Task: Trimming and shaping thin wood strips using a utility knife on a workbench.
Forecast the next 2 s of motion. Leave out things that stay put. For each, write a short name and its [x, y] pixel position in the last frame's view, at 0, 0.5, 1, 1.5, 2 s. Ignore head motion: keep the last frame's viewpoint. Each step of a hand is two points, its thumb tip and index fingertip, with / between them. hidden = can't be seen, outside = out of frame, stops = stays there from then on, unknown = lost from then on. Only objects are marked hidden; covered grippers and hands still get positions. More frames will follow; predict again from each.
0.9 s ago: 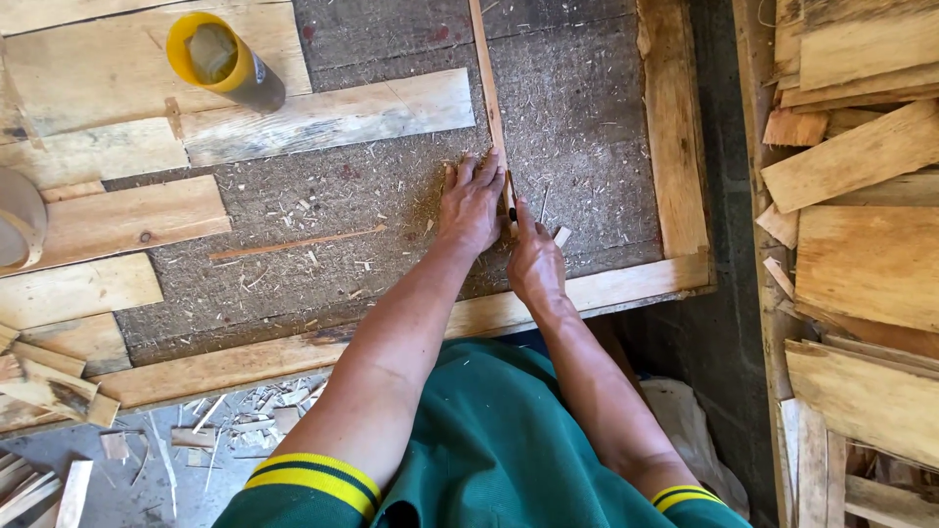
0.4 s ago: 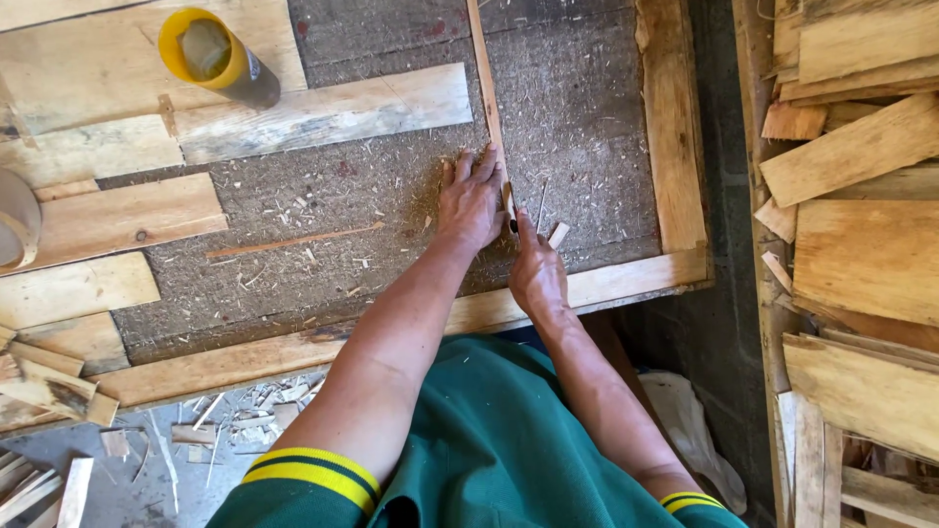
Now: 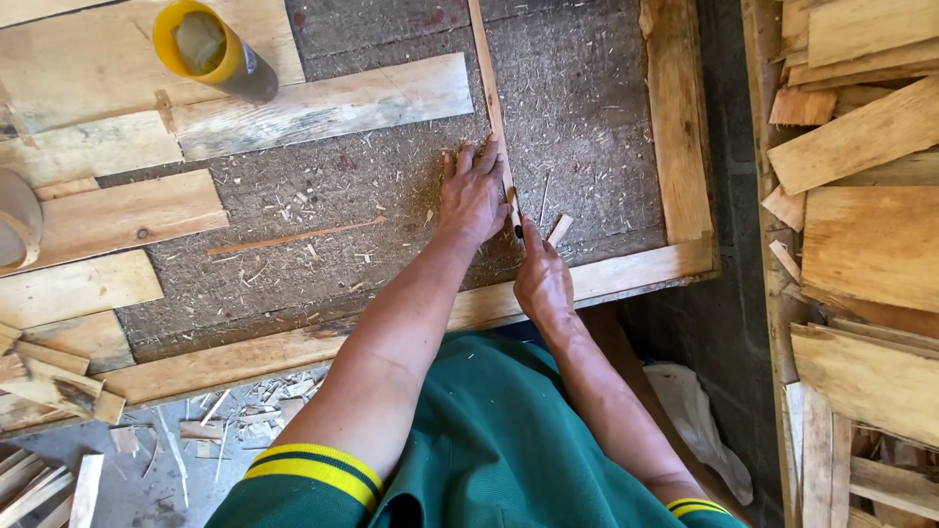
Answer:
red utility knife: [516, 223] [522, 245] [568, 254] [582, 183] [613, 207]
long thin wood strip: [487, 76] [488, 79] [492, 76] [495, 100] [524, 76]
left hand: [506, 212]/[497, 155] [500, 214]/[495, 159] [508, 210]/[500, 156] [427, 273]/[424, 246] [392, 284]/[388, 279]
right hand: [529, 259]/[529, 216] [536, 285]/[534, 243] [562, 274]/[568, 230] [556, 216]/[582, 170] [538, 188]/[549, 186]

